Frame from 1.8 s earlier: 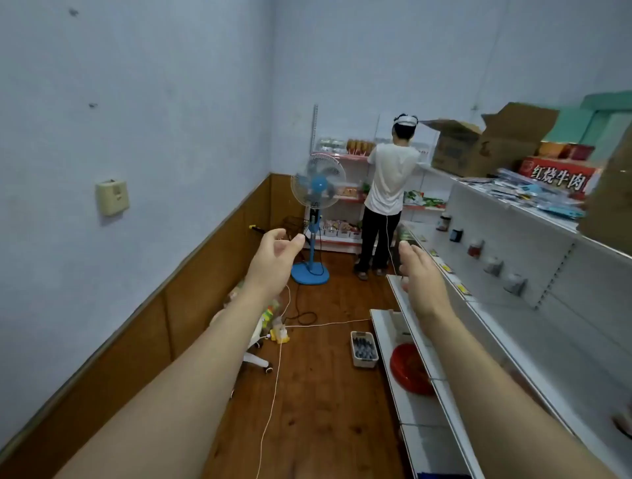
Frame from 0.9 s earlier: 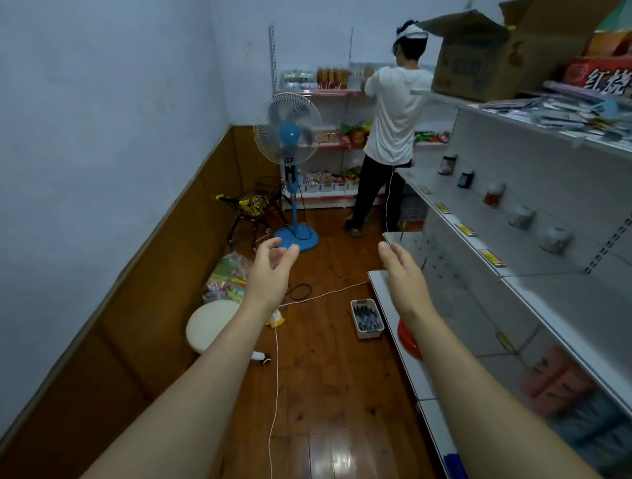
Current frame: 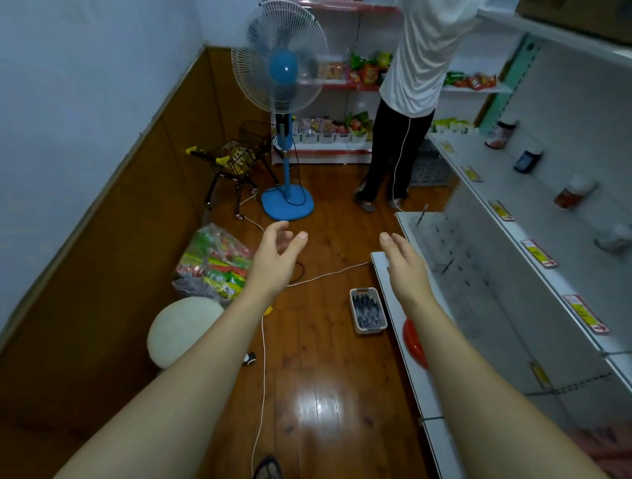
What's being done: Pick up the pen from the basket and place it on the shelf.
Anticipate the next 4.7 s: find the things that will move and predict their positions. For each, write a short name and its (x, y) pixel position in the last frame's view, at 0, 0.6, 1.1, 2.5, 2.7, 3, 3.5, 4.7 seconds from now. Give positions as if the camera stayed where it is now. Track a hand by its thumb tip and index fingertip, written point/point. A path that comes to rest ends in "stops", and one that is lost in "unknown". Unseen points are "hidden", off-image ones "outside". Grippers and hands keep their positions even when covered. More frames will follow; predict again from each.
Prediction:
left hand: (302, 231)/(289, 220) (324, 191)/(314, 187) (349, 159)/(339, 158) unknown
right hand: (383, 232)/(394, 228) (382, 190)/(387, 193) (393, 169)/(396, 176) (407, 224)/(416, 236) (402, 238)/(412, 250) (387, 262)/(400, 269) (373, 303)/(380, 303) (394, 284)/(396, 283)

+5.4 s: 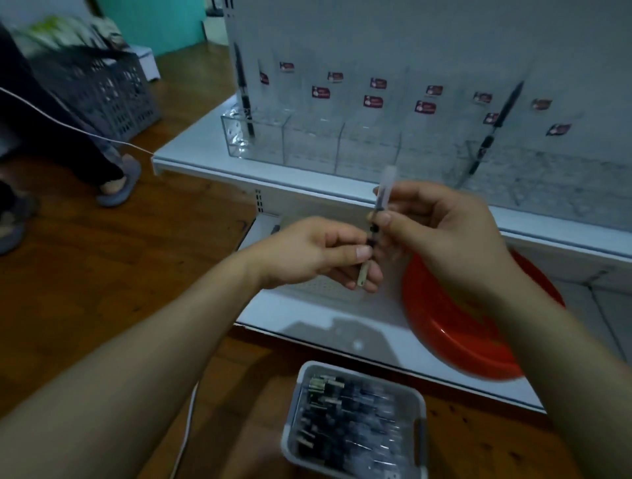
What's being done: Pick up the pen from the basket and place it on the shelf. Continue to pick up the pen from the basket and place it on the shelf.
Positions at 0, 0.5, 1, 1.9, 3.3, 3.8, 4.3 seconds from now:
black pen with clear cap: (375, 227) (360, 100) (276, 46) (259, 89) (258, 95) stops
left hand: (364, 254)/(372, 268) (334, 137)/(340, 149) (241, 72)/(235, 61) (252, 83)/(241, 99) (241, 82)/(234, 68) (292, 138)/(288, 142) (362, 310)/(362, 288)
right hand: (378, 220)/(378, 195) (365, 77)/(371, 53) (283, 17)/outside (259, 68)/(259, 55) (277, 80)/(276, 63) (312, 133)/(318, 107) (369, 320)/(368, 298)

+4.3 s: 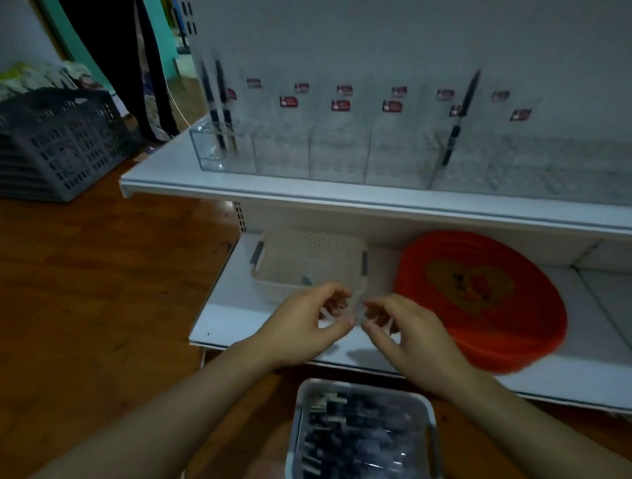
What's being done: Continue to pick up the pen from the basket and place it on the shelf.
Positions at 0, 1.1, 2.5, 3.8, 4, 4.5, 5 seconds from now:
black pen with clear cap: hidden (359, 399) (282, 56) (245, 109) stops
left hand: (355, 314)/(352, 292) (344, 419)/(344, 419) (184, 74)/(194, 77) (204, 101)/(182, 77) (241, 125)/(232, 121) (325, 305)/(320, 286) (354, 422)/(351, 397)
right hand: (363, 324)/(360, 302) (380, 390)/(376, 394) (260, 25)/(267, 6) (241, 97)/(252, 78) (259, 118)/(263, 95) (340, 302)/(340, 277) (373, 411)/(366, 386)

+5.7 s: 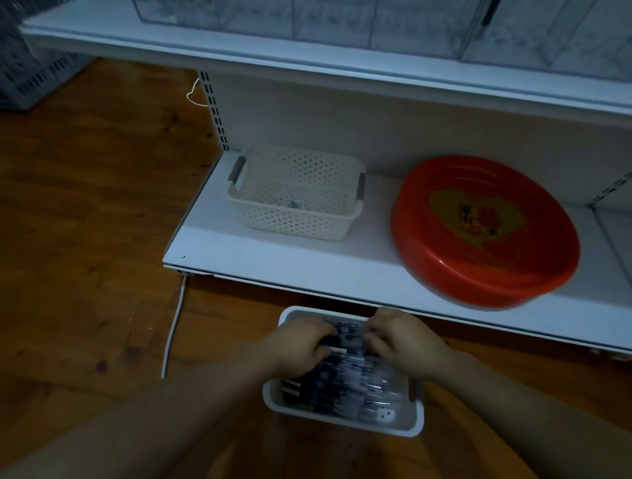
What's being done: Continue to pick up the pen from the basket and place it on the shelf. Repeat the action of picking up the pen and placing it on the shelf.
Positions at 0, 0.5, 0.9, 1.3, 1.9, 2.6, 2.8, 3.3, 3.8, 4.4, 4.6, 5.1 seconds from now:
black pen with clear cap: hidden (353, 280) (338, 231) (321, 148) outside outside outside outside stops
left hand: (332, 343)/(337, 325) (327, 310)/(328, 303) (308, 261)/(319, 264) (290, 187)/(299, 183) outside outside outside outside (296, 80)/(282, 78) (344, 312)/(342, 285) (340, 341)/(339, 318) (344, 347)/(348, 316)
right hand: (367, 334)/(364, 335) (367, 266)/(369, 249) (348, 212)/(351, 190) (320, 109)/(329, 69) outside outside outside outside (327, 59)/(329, 23) (355, 301)/(350, 276) (361, 331)/(357, 313) (379, 340)/(379, 336)

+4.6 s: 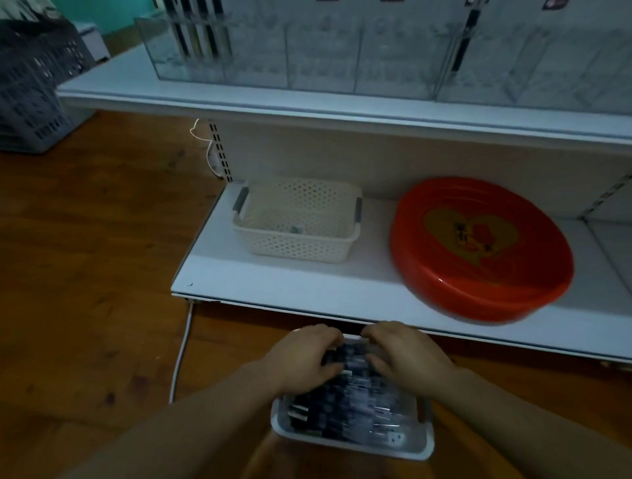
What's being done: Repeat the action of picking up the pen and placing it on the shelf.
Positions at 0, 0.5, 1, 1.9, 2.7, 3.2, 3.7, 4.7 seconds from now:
black pen with clear cap: hidden hidden (352, 329) (334, 193) outside outside outside (241, 8)
left hand: (345, 361)/(344, 338) (350, 368)/(353, 337) (334, 343)/(339, 343) (302, 218)/(311, 214) outside (197, 1)/(183, 12) outside/(176, 3) (248, 56)/(235, 45)
right hand: (366, 351)/(361, 333) (384, 360)/(385, 355) (382, 310)/(375, 311) (339, 154)/(354, 112) outside outside outside (275, 46)/outside

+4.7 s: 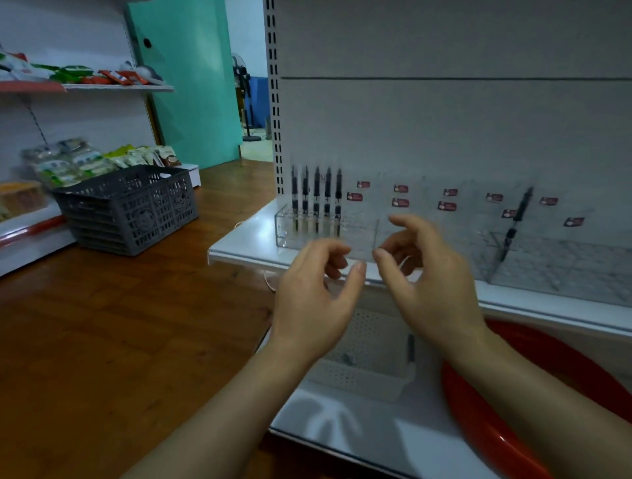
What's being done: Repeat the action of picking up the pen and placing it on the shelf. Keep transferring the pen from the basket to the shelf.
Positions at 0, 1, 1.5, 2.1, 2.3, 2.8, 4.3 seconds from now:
black pen with clear cap: hidden hidden outside (403, 386) (389, 324) (381, 177) (355, 200)
left hand: (361, 261)/(350, 251) outside outside (384, 425)/(377, 418) (374, 375)/(369, 375) (334, 222)/(325, 220) (332, 206)/(296, 216)
right hand: (377, 252)/(387, 215) outside outside (413, 397)/(423, 367) (400, 331)/(418, 299) (392, 152)/(414, 114) (354, 178)/(360, 152)

